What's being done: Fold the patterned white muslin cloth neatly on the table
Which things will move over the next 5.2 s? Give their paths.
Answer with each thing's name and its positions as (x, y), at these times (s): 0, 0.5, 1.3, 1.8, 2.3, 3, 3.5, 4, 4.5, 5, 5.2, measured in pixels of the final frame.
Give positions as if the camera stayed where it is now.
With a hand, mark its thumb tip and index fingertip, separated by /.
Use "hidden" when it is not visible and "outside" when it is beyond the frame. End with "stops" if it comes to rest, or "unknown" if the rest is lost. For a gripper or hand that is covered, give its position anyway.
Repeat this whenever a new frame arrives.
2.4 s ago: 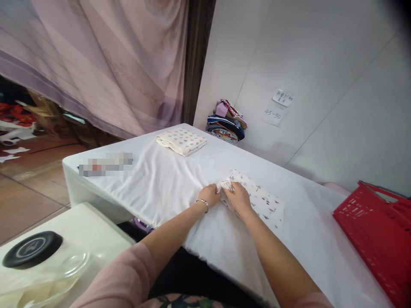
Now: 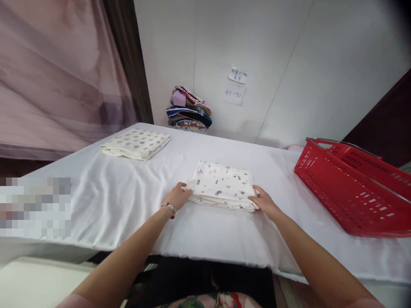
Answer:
left hand: (191, 189)/(187, 186) (191, 189)/(187, 182) (191, 189)/(191, 178) (190, 191)/(198, 188) (209, 194)/(212, 189) (204, 194)/(209, 195) (203, 193)/(210, 193) (202, 198)/(208, 197) (210, 192)/(208, 182) stops
right hand: (250, 195)/(253, 185) (258, 199)/(260, 194) (257, 208)/(258, 193) (256, 209)/(252, 196) (251, 206)/(249, 195) (245, 203)/(240, 202) (241, 203)/(235, 199) (241, 208)/(233, 204) (237, 203)/(233, 203) (228, 184)/(230, 176) (233, 186)/(235, 179)

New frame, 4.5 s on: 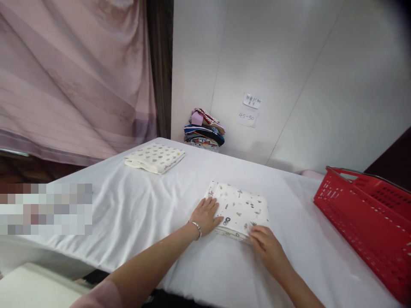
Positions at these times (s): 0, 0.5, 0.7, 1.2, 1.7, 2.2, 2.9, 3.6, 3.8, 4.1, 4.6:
white muslin cloth with small printed figures: (236, 211) (235, 210) (235, 210) (242, 213) (249, 218) stops
left hand: (222, 216)/(219, 204) (221, 217)/(220, 205) (220, 215)/(219, 203) (216, 222)/(213, 216) (208, 198)/(209, 192) (210, 194)/(214, 195) (210, 196)/(214, 195) (208, 201)/(213, 195) (208, 199)/(213, 196) (206, 198)/(211, 196) (217, 202)/(221, 195)
right hand: (252, 235)/(246, 233) (240, 209)/(242, 200) (246, 212)/(247, 204) (272, 218)/(270, 206) (229, 206)/(224, 208) (221, 202)/(219, 206) (220, 205)/(218, 207) (219, 215)/(216, 207) (220, 215)/(216, 206) (219, 226)/(214, 215) (213, 249)/(211, 232)

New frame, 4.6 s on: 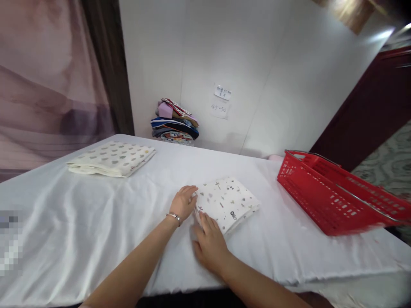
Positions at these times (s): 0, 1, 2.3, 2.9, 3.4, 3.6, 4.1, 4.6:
left hand: (196, 197)/(199, 190) (224, 242)/(231, 225) (207, 212)/(198, 204) (197, 214)/(197, 205) (196, 226)/(198, 227) (202, 226)/(201, 225) (217, 239)/(213, 214) (213, 210)/(206, 197)
right hand: (196, 242)/(193, 227) (247, 217)/(243, 206) (246, 200)/(247, 195) (241, 222)/(236, 210) (237, 226)/(230, 226) (236, 227)/(229, 227) (229, 216)/(224, 209) (219, 212)/(220, 201)

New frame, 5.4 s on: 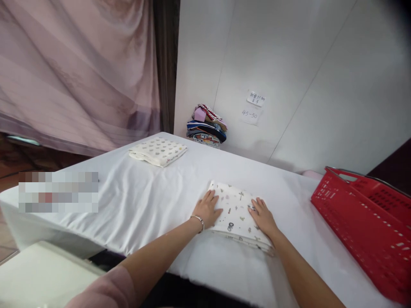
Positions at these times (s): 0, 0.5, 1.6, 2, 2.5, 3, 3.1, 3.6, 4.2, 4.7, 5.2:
white muslin cloth with small printed figures: (238, 214) (236, 213) (233, 210) (231, 210) (228, 210) (233, 216) (234, 217) (233, 215) (234, 215) (237, 211) (243, 215)
right hand: (250, 209)/(252, 201) (265, 225)/(272, 214) (246, 236)/(239, 231) (244, 241)/(237, 235) (244, 225)/(240, 213) (241, 211)/(243, 201) (241, 211)/(243, 201) (254, 223)/(257, 214) (262, 234)/(270, 229) (269, 222)/(280, 213) (273, 220)/(281, 219)

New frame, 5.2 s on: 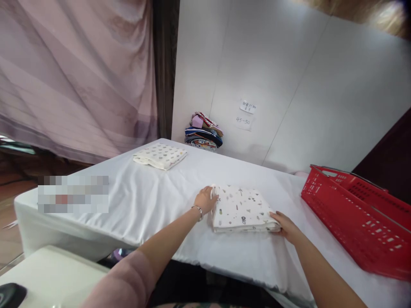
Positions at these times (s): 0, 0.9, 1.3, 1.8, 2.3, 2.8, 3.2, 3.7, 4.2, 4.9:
white muslin cloth with small printed figures: (243, 209) (233, 198) stops
left hand: (216, 195)/(213, 188) (211, 190)/(209, 191) (210, 195)/(212, 193) (229, 212)/(231, 208) (236, 219)/(240, 213) (241, 211)/(243, 211) (243, 223)/(245, 224) (235, 218)/(240, 212) (206, 200)/(208, 193) (207, 196)/(208, 188)
right hand: (269, 212)/(276, 212) (250, 184)/(252, 176) (237, 210)/(234, 212) (246, 223)/(243, 215) (249, 226)/(245, 222) (249, 225)/(249, 221) (251, 225)/(250, 222) (247, 219)/(249, 214) (242, 225)/(240, 217) (245, 220)/(240, 220)

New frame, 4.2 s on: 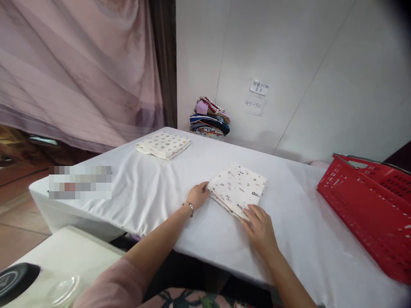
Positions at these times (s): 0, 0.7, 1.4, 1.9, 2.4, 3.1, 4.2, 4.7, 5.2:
left hand: (208, 191)/(210, 184) (208, 188)/(210, 179) (208, 188)/(212, 179) (208, 189)/(212, 180) (209, 189)/(212, 181) (206, 191)/(211, 184) (204, 188)/(208, 184) (213, 189)/(216, 187) (223, 201)/(221, 207)
right hand: (244, 220)/(243, 211) (248, 215)/(243, 215) (253, 218)/(244, 213) (258, 220)/(245, 213) (252, 220)/(241, 212) (252, 217)/(244, 211) (246, 224)/(238, 213) (240, 201)/(234, 203) (231, 200)/(228, 203)

